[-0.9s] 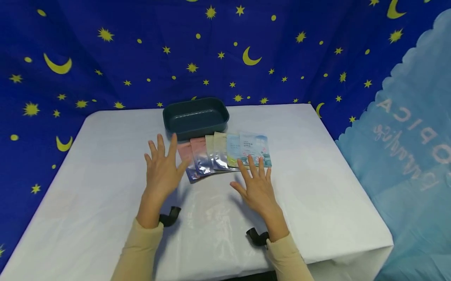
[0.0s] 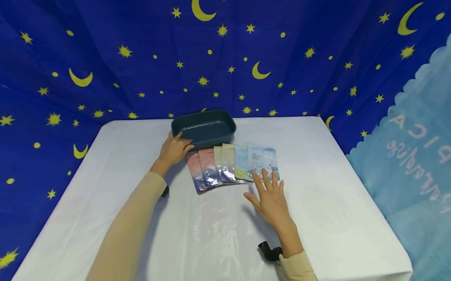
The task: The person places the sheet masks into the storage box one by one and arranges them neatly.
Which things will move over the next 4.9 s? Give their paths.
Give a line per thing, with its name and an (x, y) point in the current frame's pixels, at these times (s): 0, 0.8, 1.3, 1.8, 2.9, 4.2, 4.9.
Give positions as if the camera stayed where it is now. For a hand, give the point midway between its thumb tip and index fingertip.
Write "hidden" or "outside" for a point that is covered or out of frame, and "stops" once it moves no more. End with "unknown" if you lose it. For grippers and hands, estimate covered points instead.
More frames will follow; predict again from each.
dark teal storage box: (204, 128) (168, 147) (149, 170) (153, 180) (157, 180) stops
blue sheet mask with pink flowers: (263, 162) (263, 162) (263, 162) (263, 162) (262, 162) (263, 160) (239, 137)
left hand: (190, 143) (172, 169) (170, 190) (173, 188) (128, 175) unknown

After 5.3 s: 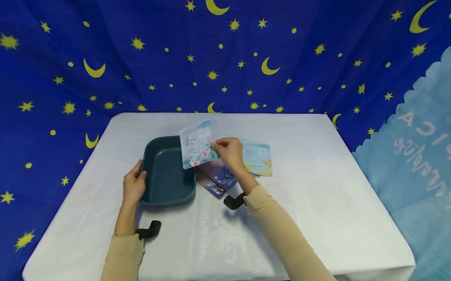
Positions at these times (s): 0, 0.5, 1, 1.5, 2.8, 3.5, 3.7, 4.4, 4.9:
blue sheet mask with pink flowers: (198, 145) (175, 163) (167, 170) stops
blue sheet mask with yellow flowers: (256, 158) (256, 158) (256, 158) (256, 158) (258, 157) (260, 156) (260, 156) (253, 136) (199, 130)
right hand: (212, 144) (178, 159) (174, 165) (205, 143) (263, 164) (271, 160) (272, 159) (265, 141) (214, 132)

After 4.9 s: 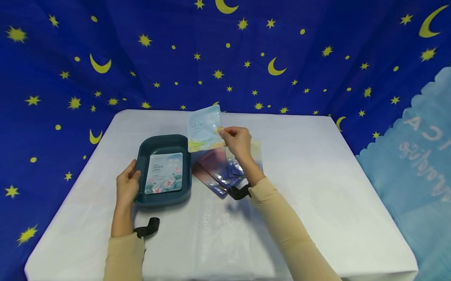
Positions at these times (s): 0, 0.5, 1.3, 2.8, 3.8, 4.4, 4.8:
blue sheet mask with yellow flowers: (205, 129) (172, 161) (168, 172) stops
cream and purple sheet mask: (251, 157) (251, 157) (251, 157) (250, 157) (245, 157) (246, 155) (239, 141)
right hand: (220, 131) (181, 156) (204, 146) (263, 158) (254, 162) (259, 158) (251, 142)

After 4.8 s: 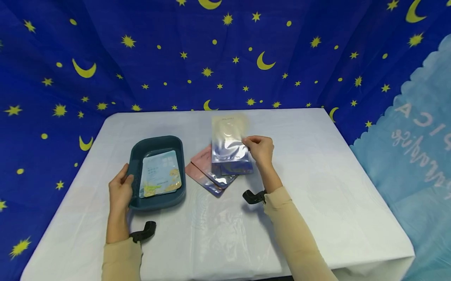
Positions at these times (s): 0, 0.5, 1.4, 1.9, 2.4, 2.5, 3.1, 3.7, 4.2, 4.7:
cream and purple sheet mask: (230, 139) (173, 146) (160, 174) stops
cream and purple sheet mask: (236, 165) (236, 165) (236, 165) (236, 165) (237, 155) (236, 155) (234, 157) (234, 157) (236, 149) (208, 137)
right hand: (242, 140) (189, 144) (204, 151) (247, 157) (246, 163) (246, 164) (245, 166) (247, 164) (247, 156) (224, 145)

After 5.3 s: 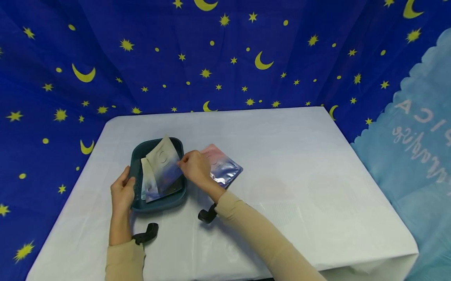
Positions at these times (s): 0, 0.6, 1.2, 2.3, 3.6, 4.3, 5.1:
cream and purple sheet mask: (165, 164) (160, 177) (160, 177) (160, 177) (160, 177) (160, 177) hidden
pink and purple sheet mask: (220, 165) (220, 165) (220, 165) (217, 165) (220, 148) (187, 143) (162, 172)
right hand: (177, 165) (177, 162) (218, 146) (234, 172) (237, 153) (202, 147) (182, 163)

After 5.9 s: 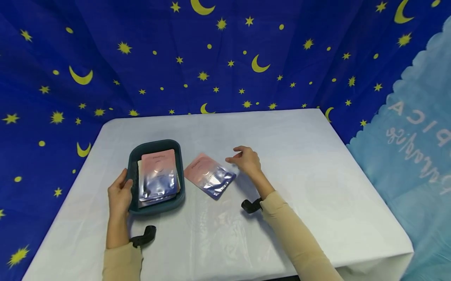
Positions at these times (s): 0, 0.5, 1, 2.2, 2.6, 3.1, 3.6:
pink and purple sheet mask: (209, 176) (209, 176) (206, 174) (208, 161) (196, 141) (168, 145) (149, 172)
right hand: (228, 155) (231, 168) (229, 176) (231, 162) (225, 146) (197, 147) (174, 163)

